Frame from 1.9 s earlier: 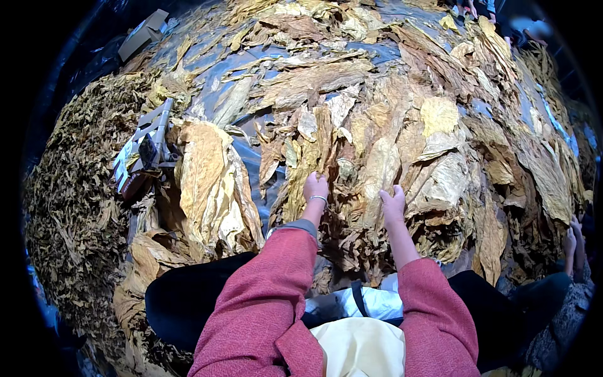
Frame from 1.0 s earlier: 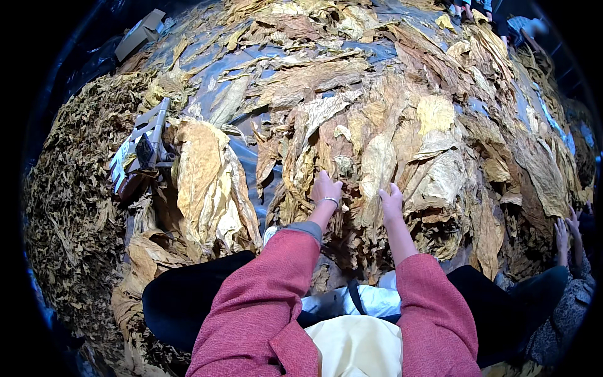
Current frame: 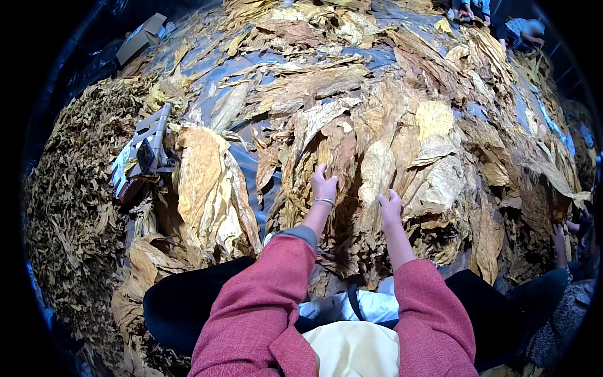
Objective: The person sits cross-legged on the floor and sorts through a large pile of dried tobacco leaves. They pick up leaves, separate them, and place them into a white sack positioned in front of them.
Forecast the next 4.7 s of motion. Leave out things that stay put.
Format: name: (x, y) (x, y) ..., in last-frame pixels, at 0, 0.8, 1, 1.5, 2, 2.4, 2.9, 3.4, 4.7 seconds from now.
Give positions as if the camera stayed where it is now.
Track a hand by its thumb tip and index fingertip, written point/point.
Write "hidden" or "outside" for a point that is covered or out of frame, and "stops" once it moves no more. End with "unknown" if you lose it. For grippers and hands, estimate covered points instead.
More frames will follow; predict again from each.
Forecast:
large tobacco leaf, orange with a pale underside: (377, 170) (383, 152) (382, 153) (384, 152) (383, 151) (382, 152) (380, 153) (377, 155) (343, 153)
left hand: (337, 175)/(326, 162) (370, 201)/(374, 190) (374, 200)/(371, 197) (368, 192)/(363, 196) (374, 199)/(370, 193) (365, 194)/(363, 194) (368, 199)/(364, 199) (363, 190)/(360, 190) (315, 171)/(315, 173)
right hand: (379, 195)/(389, 189) (383, 192)/(389, 188) (382, 189)/(387, 187) (377, 187)/(387, 189) (382, 187)/(377, 189) (376, 189)/(383, 189) (377, 189)/(378, 194) (372, 193)/(371, 190) (385, 190)/(388, 188)

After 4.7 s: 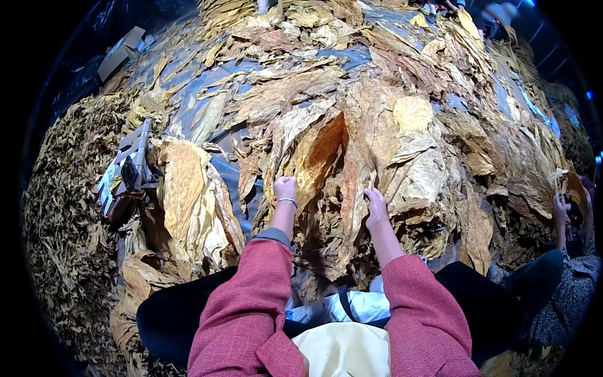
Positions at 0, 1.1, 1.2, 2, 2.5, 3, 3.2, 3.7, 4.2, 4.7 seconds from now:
large tobacco leaf, orange with a pale underside: (318, 156) (299, 151) (299, 151) (299, 151) (299, 151) (299, 151) (299, 151) (299, 151) hidden hidden
bunch of reddish and cream tobacco leaves: (356, 179) (348, 162) (355, 163) (343, 168) (350, 181) (347, 181) (354, 181) (335, 180) (293, 169) (294, 172)
left hand: (292, 177)/(293, 178) (327, 176)/(323, 186) (329, 181)/(321, 189) (322, 190)/(316, 183) (339, 200)/(334, 194) (342, 199)/(336, 195) (349, 203)/(343, 195) (333, 193)/(331, 185) (298, 181)/(292, 175) (297, 182)/(293, 178)
right hand: (364, 189)/(367, 186) (349, 185)/(348, 182) (345, 184)/(343, 182) (342, 185)/(344, 186) (353, 194)/(354, 185) (360, 185)/(356, 181) (365, 182)/(358, 178) (343, 182)/(346, 179) (356, 195)/(356, 190) (383, 188)/(378, 178)

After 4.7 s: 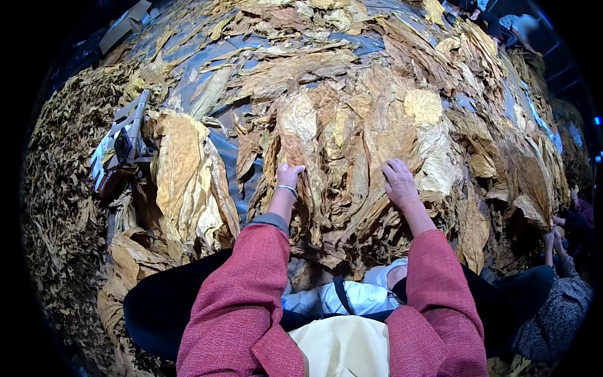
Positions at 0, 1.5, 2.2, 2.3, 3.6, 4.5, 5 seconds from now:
brown tobacco leaf: (389, 146) (382, 147) (365, 109) (365, 109) (347, 164) hidden hidden
left hand: (303, 164)/(299, 160) (318, 170)/(312, 164) (316, 166)/(311, 160) (316, 166)/(310, 160) (304, 159)/(293, 155) (309, 163)/(296, 161) (298, 156)/(307, 161)
right hand: (391, 180)/(387, 169) (369, 193)/(385, 168) (382, 157)/(374, 145) (381, 159)/(374, 147) (361, 194)/(363, 174) (376, 176)/(380, 158) (315, 185)/(313, 170)

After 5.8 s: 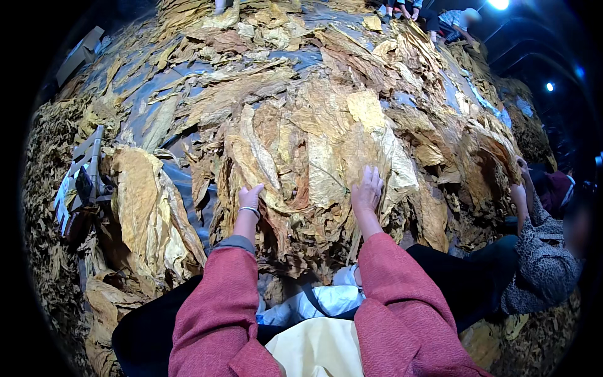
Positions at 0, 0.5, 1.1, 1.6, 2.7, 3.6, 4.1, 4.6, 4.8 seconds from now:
bunch of reddish and cream tobacco leaves: (253, 170) (273, 174) (284, 179) (277, 192) (272, 183) (266, 173) (268, 170) (149, 73) (40, 130)
small tan tobacco leaf: (363, 160) (352, 161) (344, 160) (269, 158) hidden hidden hidden hidden hidden
crumpled yellow-green tobacco leaf: hidden hidden hidden hidden (353, 122) (275, 172) (277, 180) hidden hidden
left hand: (262, 183)/(255, 182) (273, 190)/(268, 187) (281, 192)/(276, 191) (281, 188)/(277, 188) (283, 193)/(274, 188) (265, 179)/(270, 184) (268, 179)/(263, 177) (135, 69)/(132, 76) unknown
right hand: (356, 184)/(369, 168) (354, 186)/(359, 180) (349, 175)/(350, 178) (289, 173)/(290, 174) (358, 143)/(357, 129) (302, 205)/(286, 192) (306, 203)/(304, 199) (317, 197)/(314, 196) (318, 191)/(315, 190)

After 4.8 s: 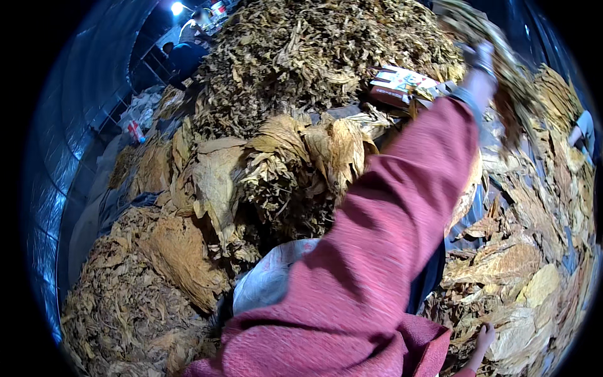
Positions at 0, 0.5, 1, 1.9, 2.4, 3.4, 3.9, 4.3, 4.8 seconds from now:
bunch of reddish and cream tobacco leaves: (497, 66) (192, 161) hidden hidden hidden hidden hidden hidden hidden
broad golden tobacco leaf: (514, 332) (514, 332) (514, 332) (516, 314) (508, 320) (514, 287) (508, 294) (499, 309) (506, 328)
narrow orange-brown tobacco leaf: hidden hidden hidden (478, 312) (479, 303) (468, 315) (463, 311) (459, 308) (489, 295)
left hand: (474, 34)/(467, 36) (253, 108)/(254, 110) (532, 94)/(531, 100) (477, 315)/(483, 307) (481, 301)/(484, 295) (498, 305)/(495, 303) (493, 303)/(495, 300) (487, 300)/(488, 296) (484, 299)/(488, 293)
right hand: (484, 327)/(484, 324) (481, 326)/(481, 323) (476, 319)/(478, 316) (495, 322)/(498, 319) (499, 342)/(504, 346) (503, 312)/(500, 305) (501, 323)/(499, 319) (494, 330)/(497, 329) (496, 347)/(500, 345)

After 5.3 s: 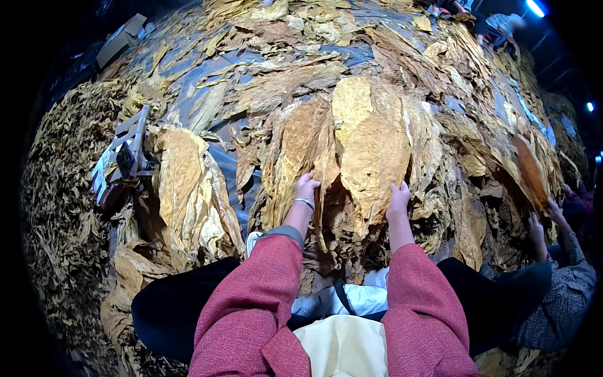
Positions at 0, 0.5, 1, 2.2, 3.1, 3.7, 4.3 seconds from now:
broad golden tobacco leaf: (374, 165) (427, 110) (504, 233) (473, 244) stops
narrow orange-brown tobacco leaf: (326, 174) (315, 183) (307, 196) (322, 176) (338, 184) (339, 189) (347, 189)
left hand: (327, 182)/(326, 173) (311, 182)/(309, 173) (303, 182)/(304, 174) (317, 180)/(314, 172) (337, 184)/(336, 180) (338, 188)/(337, 186) (333, 183)/(330, 185)
right hand: (399, 185)/(400, 178) (467, 119)/(464, 114) (524, 253)/(524, 245) (495, 173)/(493, 172) (349, 180)/(349, 183) (348, 187)/(348, 188) (364, 183)/(361, 186)

